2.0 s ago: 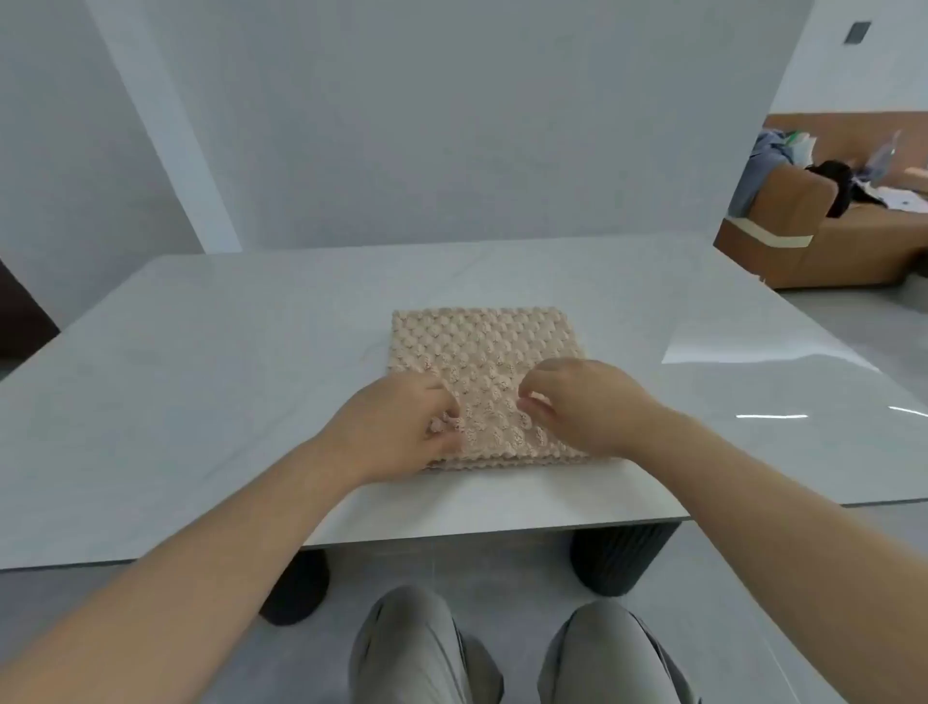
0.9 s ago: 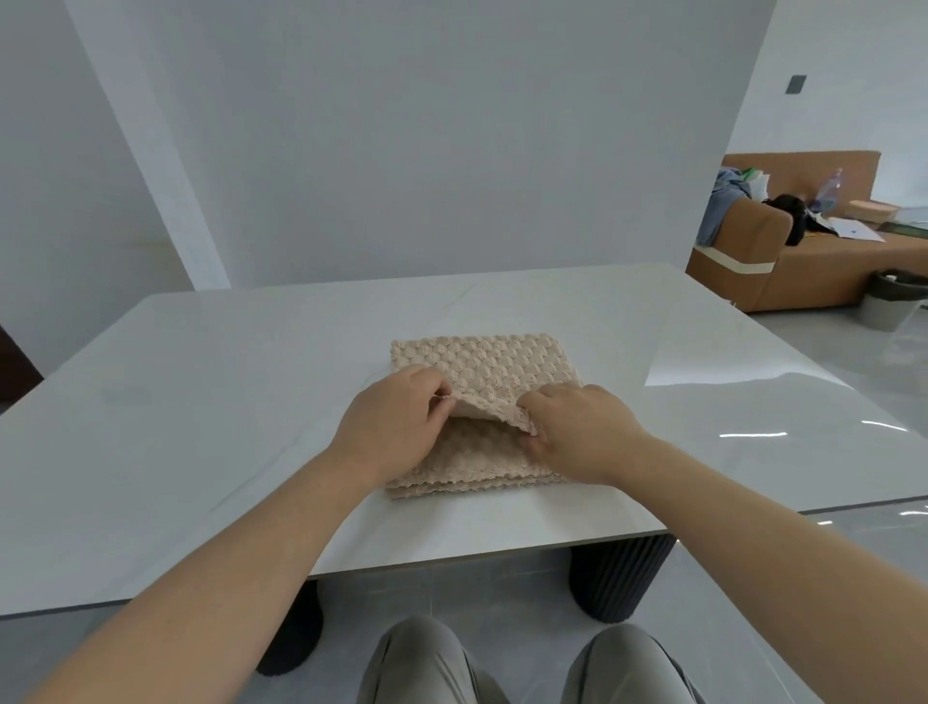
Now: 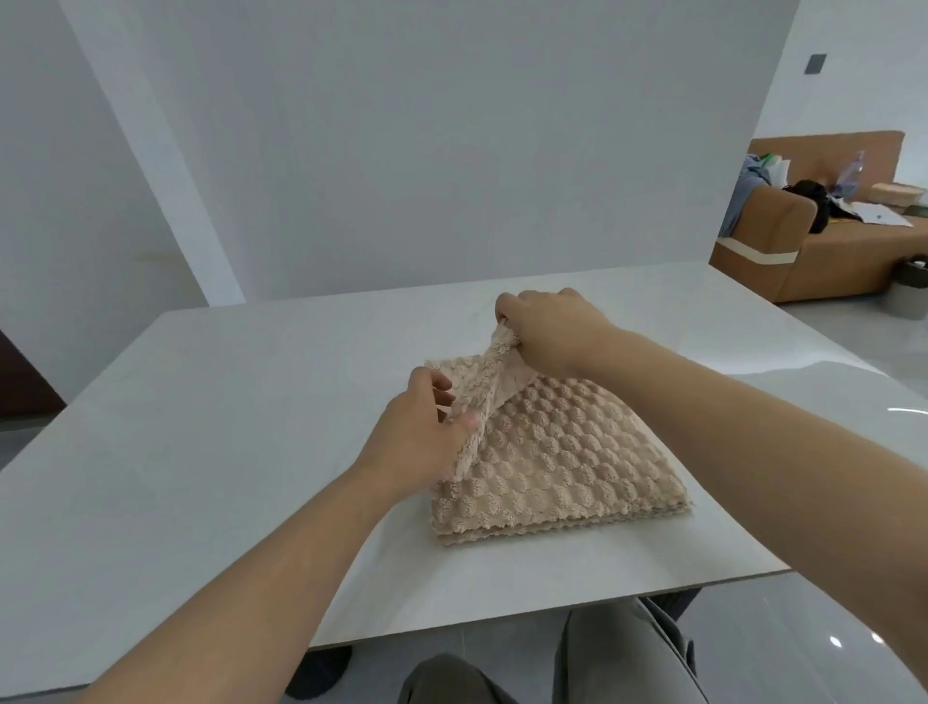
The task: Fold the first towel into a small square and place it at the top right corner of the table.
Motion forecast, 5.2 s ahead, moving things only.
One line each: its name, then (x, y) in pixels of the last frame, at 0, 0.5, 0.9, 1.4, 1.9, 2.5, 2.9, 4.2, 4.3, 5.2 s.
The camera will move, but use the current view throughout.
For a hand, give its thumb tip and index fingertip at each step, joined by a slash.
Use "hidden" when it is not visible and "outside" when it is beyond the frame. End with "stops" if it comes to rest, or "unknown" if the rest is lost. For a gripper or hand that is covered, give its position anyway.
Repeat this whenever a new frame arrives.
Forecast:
beige textured towel: (490, 377) (508, 364) (562, 349) (718, 376) (792, 411) (760, 411) (746, 402) (746, 393) (750, 394) (755, 404)
left hand: (476, 407)/(450, 385) (495, 389)/(481, 359) (511, 319)/(527, 308) (700, 383)/(670, 343) (756, 409)/(735, 402) (729, 382)/(695, 370) (658, 355)/(666, 351) (684, 372)/(692, 367) (689, 386)/(695, 380) (696, 431)/(698, 431)
right hand: (534, 329)/(510, 316) (511, 342)/(486, 291) (594, 335)/(606, 329) (740, 348)/(744, 342) (813, 396)/(808, 387) (764, 385)/(757, 337) (790, 358)/(781, 338) (823, 365)/(794, 349) (834, 379)/(803, 362) (850, 419)/(852, 428)

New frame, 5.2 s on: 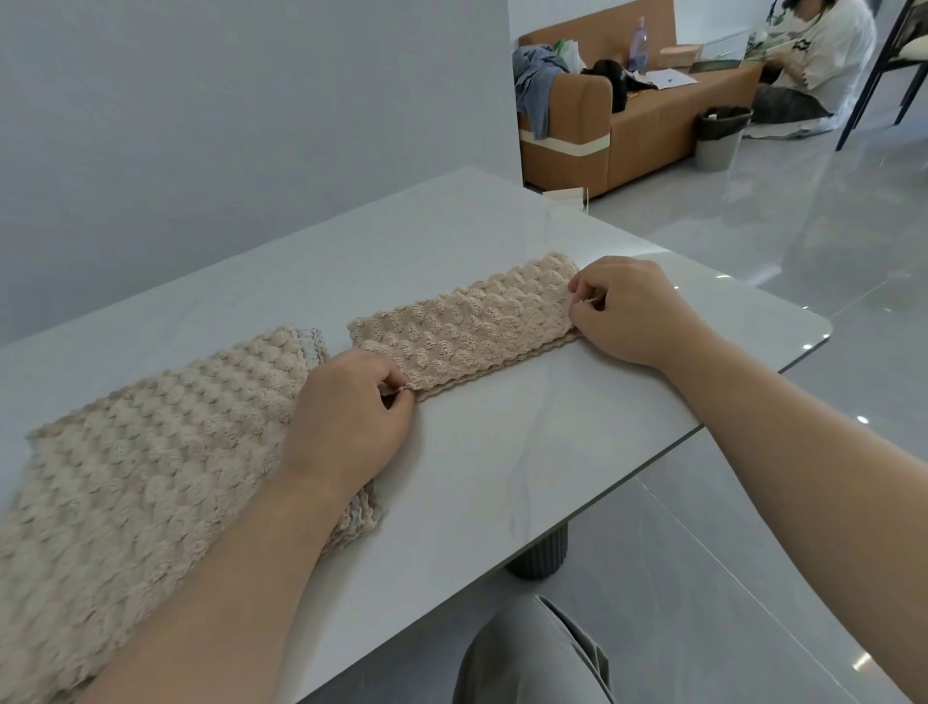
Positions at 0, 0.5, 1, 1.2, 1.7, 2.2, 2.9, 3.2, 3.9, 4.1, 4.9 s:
beige textured towel: (471, 328) (465, 328) (485, 324) (477, 328) (482, 326) (495, 317) (473, 316) (431, 338) (439, 349) (437, 348) (416, 333)
left hand: (403, 392)/(406, 392) (431, 385)/(406, 393) (451, 304)/(442, 301) (438, 314)/(414, 296) (417, 309)/(364, 296) (511, 319)/(459, 288) (424, 261)/(452, 276) (352, 242)/(366, 278) (378, 309)/(372, 313) (368, 306)/(367, 309) (342, 284)/(343, 277)
right hand: (585, 307)/(590, 317) (578, 314)/(577, 319) (465, 304)/(453, 288) (483, 288)/(488, 271) (544, 253)/(563, 262) (553, 255)/(590, 257) (425, 242)/(444, 216) (395, 308)/(396, 269) (428, 277)/(442, 287) (421, 280)/(442, 295) (410, 263)/(425, 286)

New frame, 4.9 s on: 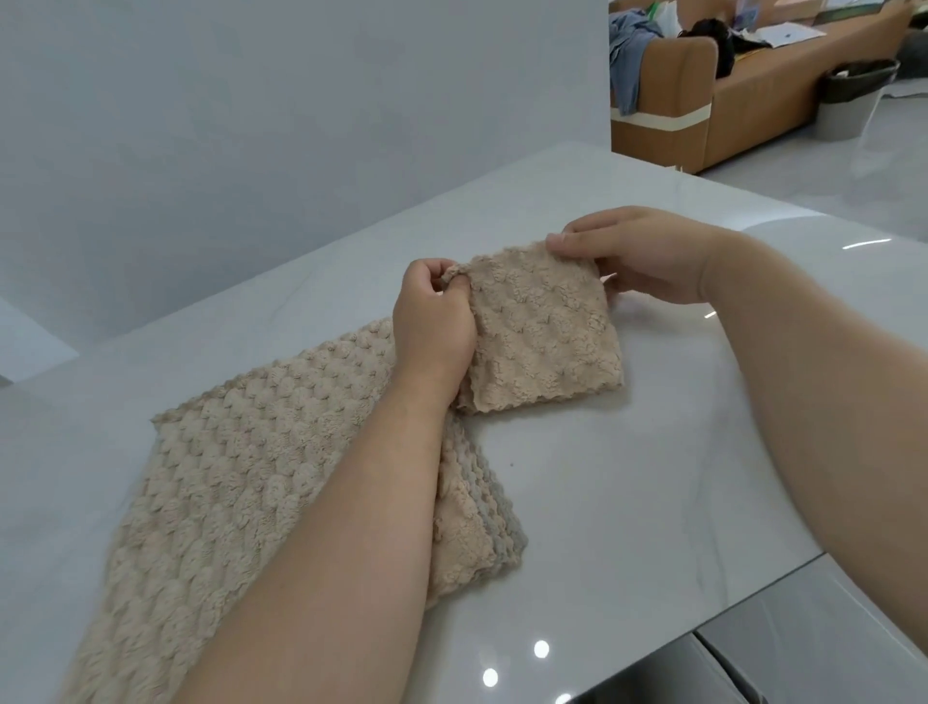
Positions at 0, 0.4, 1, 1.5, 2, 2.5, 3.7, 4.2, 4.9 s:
beige textured towel: (539, 328) (398, 235) (263, 289) (236, 279) (220, 291) (236, 315) (270, 238) (277, 232) (269, 235)
left hand: (456, 272)/(457, 264) (296, 188)/(304, 151) (175, 290)/(210, 251) (123, 254)/(159, 238) (113, 253)/(144, 236) (140, 252)/(170, 241) (157, 211)/(203, 236) (160, 166)/(236, 206) (124, 174)/(199, 200)
right hand: (541, 246)/(553, 273) (390, 142)/(447, 168) (259, 222)/(277, 206) (241, 201)/(263, 178) (200, 211)/(250, 213) (199, 220)/(286, 228) (228, 126)/(279, 140) (261, 108)/(293, 147) (246, 118)/(289, 144)

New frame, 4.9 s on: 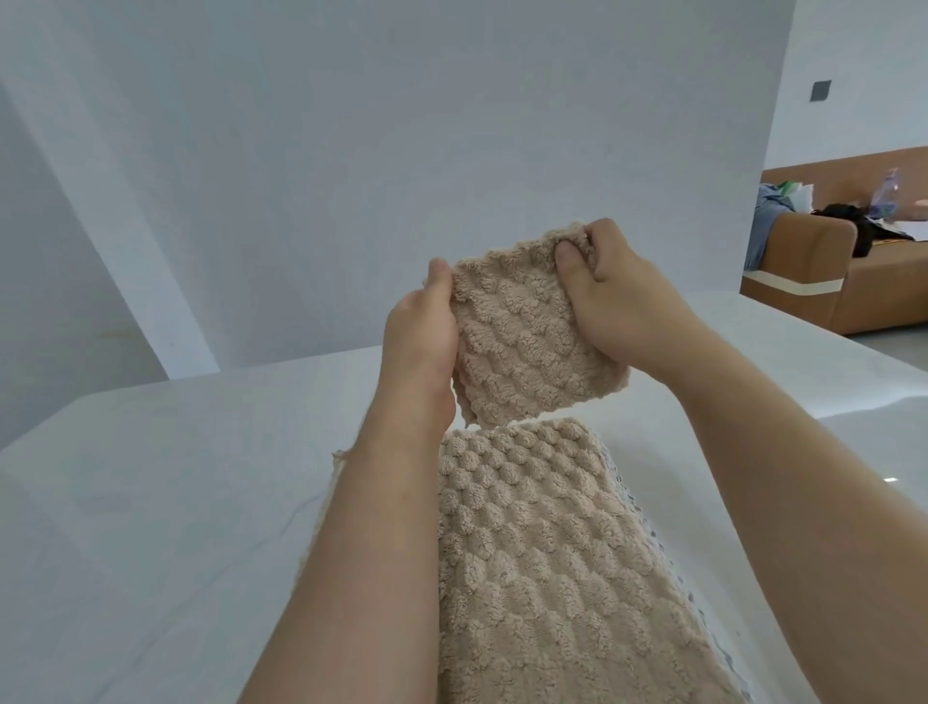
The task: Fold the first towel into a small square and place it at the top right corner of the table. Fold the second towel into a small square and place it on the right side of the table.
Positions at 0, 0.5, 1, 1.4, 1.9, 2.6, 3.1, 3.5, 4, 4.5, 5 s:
beige textured towel: (531, 328) (497, 324) (522, 333) (596, 355) (684, 338) (671, 345) stops
left hand: (443, 257)/(476, 286) (399, 259)/(407, 288) (445, 281)/(456, 320) (534, 297)/(531, 320) (633, 311)/(627, 312) (633, 327)/(607, 314) (667, 326)/(648, 315) (661, 331)/(633, 319) (635, 346)/(627, 353) (509, 421)/(501, 380) (399, 483)/(388, 449)
right hand: (562, 238)/(575, 261) (534, 239)/(556, 262) (559, 246)/(577, 269) (625, 295)/(640, 314) (712, 301)/(708, 297) (689, 305)/(714, 308) (697, 326)/(669, 316) (698, 325)/(672, 316) (701, 321)/(675, 311) (570, 400)/(543, 389) (566, 429)/(553, 412)

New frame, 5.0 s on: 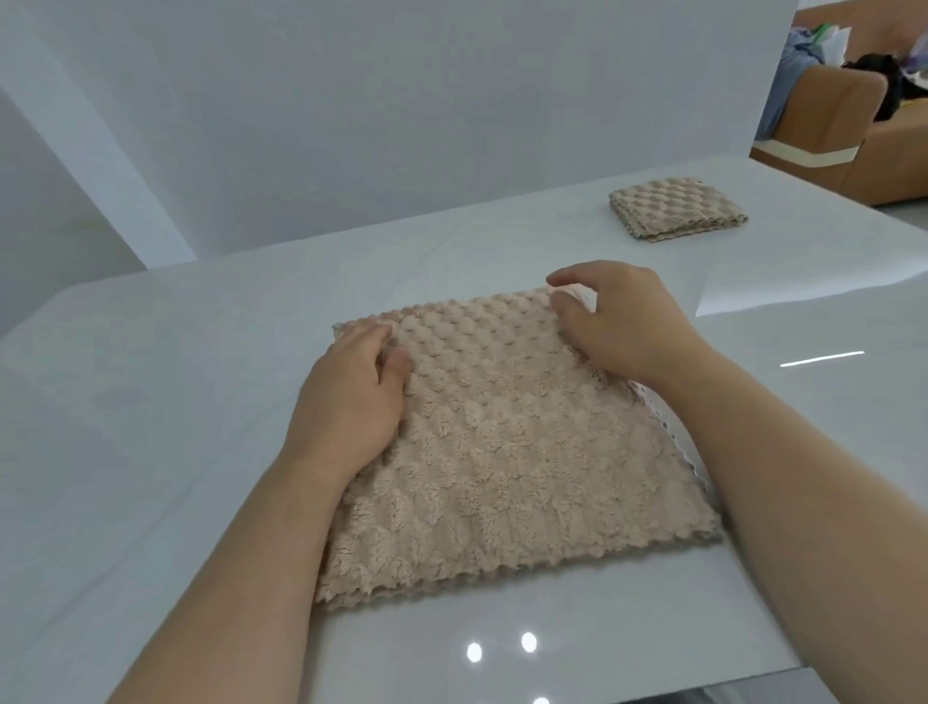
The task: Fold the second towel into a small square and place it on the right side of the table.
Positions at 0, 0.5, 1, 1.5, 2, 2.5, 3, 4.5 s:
beige textured towel: (500, 421) (500, 421) (500, 421) (509, 404) (508, 405) (518, 410) (519, 420) (501, 403)
left hand: (401, 344)/(387, 316) (361, 348)/(348, 320) (358, 358)/(349, 338) (364, 353)/(361, 327) (359, 348)/(379, 307) (450, 365)/(418, 383) (449, 351)/(402, 407) (458, 385)/(434, 344)
right hand: (562, 288)/(549, 275) (551, 298)/(551, 285) (545, 312)/(558, 289) (548, 317)/(545, 287) (548, 321)/(539, 290) (544, 311)/(529, 269) (559, 299)/(533, 247) (530, 371)/(535, 360)

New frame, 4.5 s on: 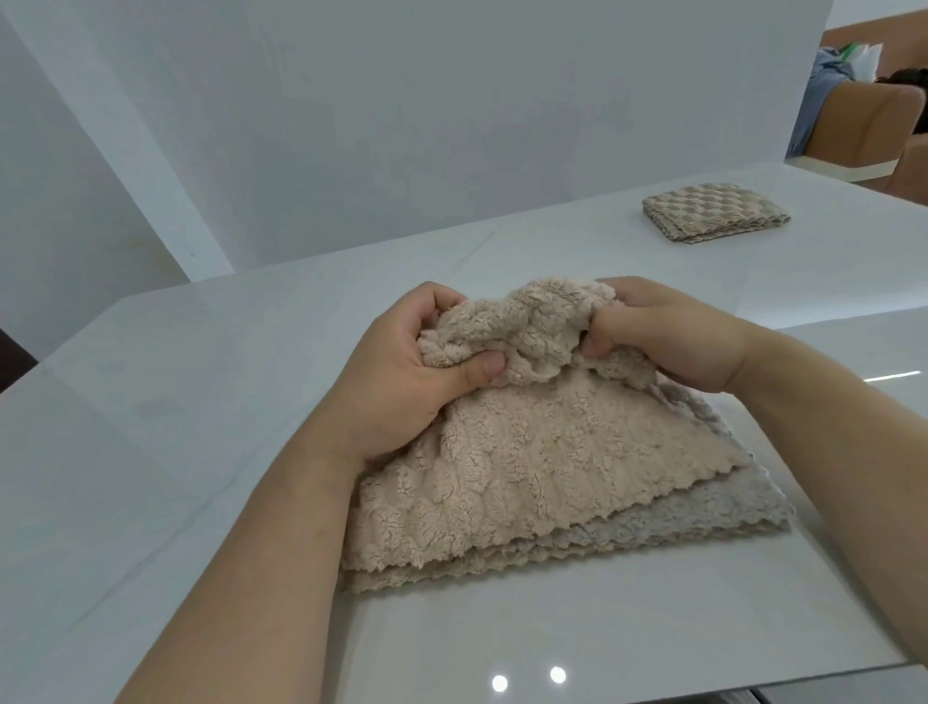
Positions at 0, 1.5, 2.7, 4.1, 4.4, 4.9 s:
beige textured towel: (536, 406) (517, 349) (529, 340) (515, 324) stops
left hand: (507, 363)/(481, 325) (397, 317)/(407, 300) (435, 341)/(439, 289) (371, 281)/(394, 297) (378, 294)/(392, 293) (402, 334)/(394, 323)
right hand: (580, 349)/(580, 345) (630, 293)/(620, 261) (607, 308)/(595, 278) (641, 255)/(615, 247) (626, 266)/(603, 254) (625, 273)/(606, 276)

